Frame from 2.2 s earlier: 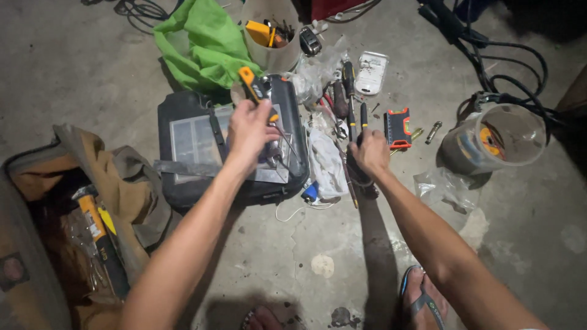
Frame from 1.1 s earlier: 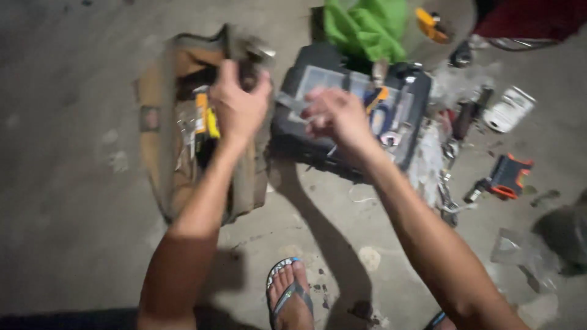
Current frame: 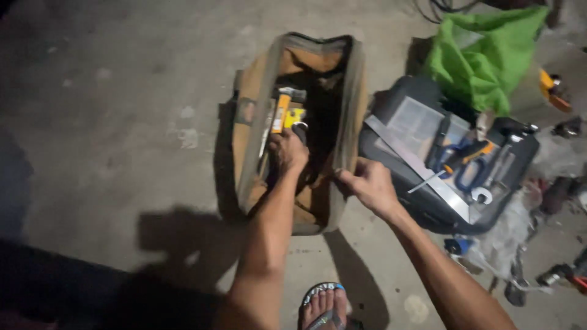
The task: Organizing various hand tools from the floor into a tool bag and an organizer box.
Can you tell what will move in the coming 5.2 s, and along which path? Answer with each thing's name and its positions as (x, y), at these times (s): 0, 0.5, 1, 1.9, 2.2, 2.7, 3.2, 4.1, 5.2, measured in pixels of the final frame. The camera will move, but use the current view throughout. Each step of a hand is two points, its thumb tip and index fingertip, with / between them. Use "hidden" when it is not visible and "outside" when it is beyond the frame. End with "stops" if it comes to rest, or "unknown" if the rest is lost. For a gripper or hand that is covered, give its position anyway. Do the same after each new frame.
brown canvas tool bag: (298, 133) (292, 139) (291, 143) (291, 143) (291, 143) (293, 139) (290, 131) (301, 151) (311, 156)
orange and black screwdriver: (455, 165) (455, 165) (484, 156) (429, 144) stops
pliers with black and yellow handles: (299, 131) (295, 142) (291, 154) (291, 154) (291, 154) (291, 154) (291, 154) hidden hidden
blue-handled tin snips: (468, 154) (468, 154) (468, 154) (465, 153) (464, 135) (297, 113) (264, 134) (300, 171) hidden
steel try square: (422, 171) (422, 171) (422, 171) (422, 171) (422, 171) (422, 171) (422, 171) (422, 171) (434, 177)
left hand: (301, 149)/(285, 129) (311, 95)/(299, 90) (488, 173)/(481, 141) (488, 151)/(466, 134) (487, 128)/(459, 129) (298, 91)/(300, 104) (273, 125)/(264, 127) (314, 158)/(309, 156) (419, 131)/(407, 113)
right hand: (339, 170)/(340, 171) (342, 175)/(352, 187) (466, 186)/(466, 187) (486, 191)/(509, 183) (494, 178)/(513, 168) (319, 147)/(350, 128) (338, 151)/(348, 133) (345, 174)/(355, 152) (467, 203)/(492, 188)

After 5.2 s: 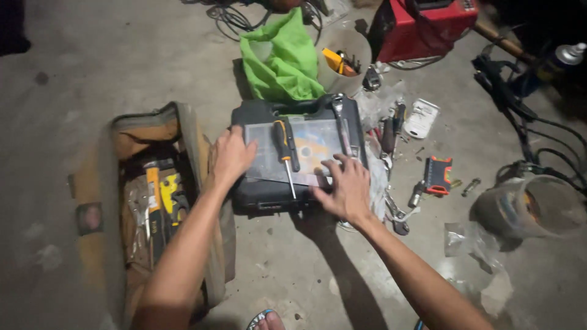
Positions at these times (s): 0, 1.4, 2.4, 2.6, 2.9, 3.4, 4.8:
white plastic bag: (376, 183) (363, 192) (502, 234) (520, 247) (489, 229) (494, 249) (560, 256)
steel try square: (280, 176) (274, 149) stops
left hand: (255, 142)/(239, 132) (304, 154)/(305, 148) (453, 195)/(464, 188) (464, 203)/(468, 196) (461, 195)/(464, 191) (439, 206)/(449, 193) (449, 201)/(449, 184)
right hand: (316, 183)/(327, 162) (363, 213)/(365, 207) (516, 218)/(516, 198) (532, 230)/(562, 209) (458, 227)/(457, 219) (457, 220)/(450, 203) (464, 215)/(475, 195)

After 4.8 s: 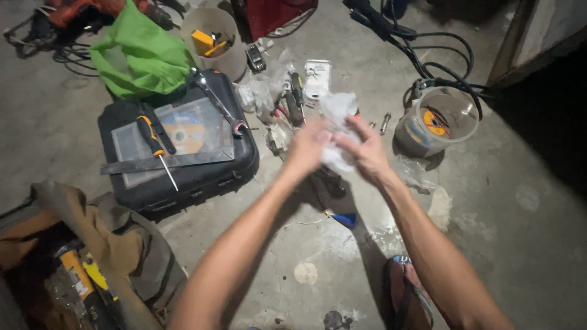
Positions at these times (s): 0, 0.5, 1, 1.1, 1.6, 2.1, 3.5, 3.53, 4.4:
brown canvas tool bag: (83, 261) (83, 261) (83, 261) (83, 261) (83, 261) (83, 261) (83, 261) (83, 261) outside
white plastic bag: (338, 131) (491, 49) (405, 75) (405, 75) (405, 75) (405, 75) (405, 75) (405, 75) hidden
orange and black bit holder with level: (347, 124) (347, 124) (338, 125) (326, 127) (284, 150) (313, 139) (243, 155) (233, 155) (76, 247)
left hand: (325, 133)/(320, 118) (313, 154)/(314, 148) (283, 174)/(284, 171) (281, 170)/(281, 167) (270, 151)/(275, 161) (273, 153)/(276, 157) (213, 162)/(211, 148) (195, 165)/(194, 150) (47, 272)/(41, 268)
right hand: (337, 139)/(342, 117) (431, 94)/(473, 71) (331, 132)/(352, 118) (323, 131)/(337, 120) (278, 148)/(277, 155) (300, 147)/(315, 135) (269, 129)/(242, 139) (258, 132)/(236, 143) (99, 254)/(94, 218)

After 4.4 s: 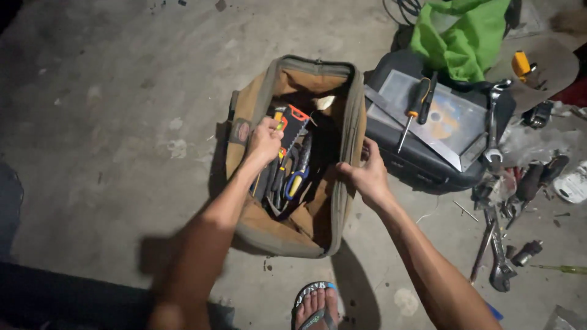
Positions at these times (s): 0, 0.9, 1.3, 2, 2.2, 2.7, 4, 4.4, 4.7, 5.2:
orange and black bit holder with level: (291, 128) (318, 150) (305, 179) (306, 182) (305, 179) (317, 146) (324, 161) (326, 161) hidden hidden
left hand: (281, 133)/(279, 126) (323, 152)/(323, 142) (311, 176)/(308, 171) (307, 194)/(303, 187) (308, 179)/(305, 168) (324, 151)/(321, 141) (320, 155)/(316, 155) (329, 151)/(319, 162) (330, 149)/(316, 161) (455, 133)/(445, 130)
right hand: (341, 165)/(357, 137) (341, 165)/(358, 137) (341, 163)/(357, 136) (339, 160)/(355, 131) (340, 161)/(357, 133) (341, 161)/(351, 129) (341, 164)/(348, 133) (339, 162)/(345, 131) (338, 161)/(348, 133) (433, 178)/(430, 173)

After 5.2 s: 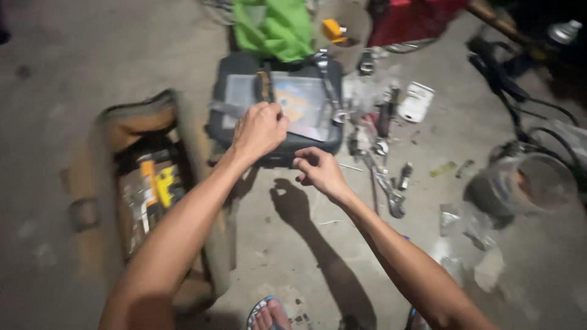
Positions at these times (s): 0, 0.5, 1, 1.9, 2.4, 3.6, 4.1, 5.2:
brown canvas tool bag: (151, 202) (151, 202) (151, 202) (151, 202) (151, 202) (163, 197) (155, 203) (154, 203)
orange and black screwdriver: (264, 89) (264, 89) (260, 89) (155, 123) (156, 192) (117, 141) (160, 182) (168, 210)
silver combination wrench: (330, 87) (333, 89) (333, 87) (213, 121) (145, 175) (159, 201) hidden hidden
slim black utility knife: (271, 84) (278, 84) (269, 81) (136, 116) (143, 195) hidden (126, 208) (126, 208)
left hand: (285, 116)/(278, 116) (291, 105)/(285, 98) (279, 94)/(264, 81) (154, 122)/(155, 129) (150, 187)/(150, 197) (131, 150)/(135, 151) (182, 196)/(179, 189) (190, 216)/(191, 203)
right hand: (295, 161)/(295, 156) (342, 114)/(356, 108) (336, 119)/(348, 122) (227, 154)/(233, 169) (148, 205)/(153, 214) (208, 199)/(203, 187) (201, 201)/(197, 184) (192, 200)/(197, 184)

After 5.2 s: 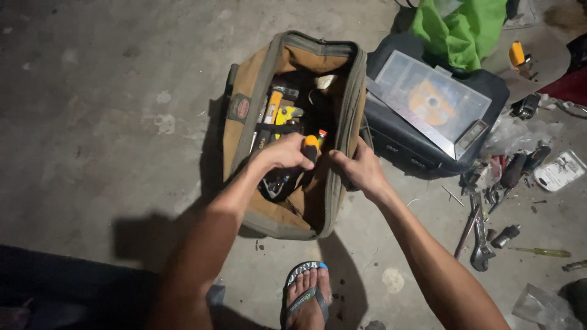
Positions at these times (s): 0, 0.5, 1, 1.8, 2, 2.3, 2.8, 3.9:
orange and black screwdriver: (311, 148) (312, 108) (317, 92) (297, 140) (304, 145) (315, 166) (313, 175) (313, 175)
left hand: (313, 163)/(318, 153) (319, 105)/(320, 96) (331, 92)/(327, 101) (306, 139)/(306, 145) (314, 159)/(312, 162) (308, 173)/(320, 155) (293, 145)/(298, 135) (287, 136)/(285, 131)
right hand: (333, 152)/(339, 141) (340, 141)/(355, 129) (346, 121)/(352, 112) (335, 137)/(358, 130) (329, 166)/(344, 151) (330, 166)/(340, 148) (328, 168)/(332, 157) (331, 153)/(351, 137)

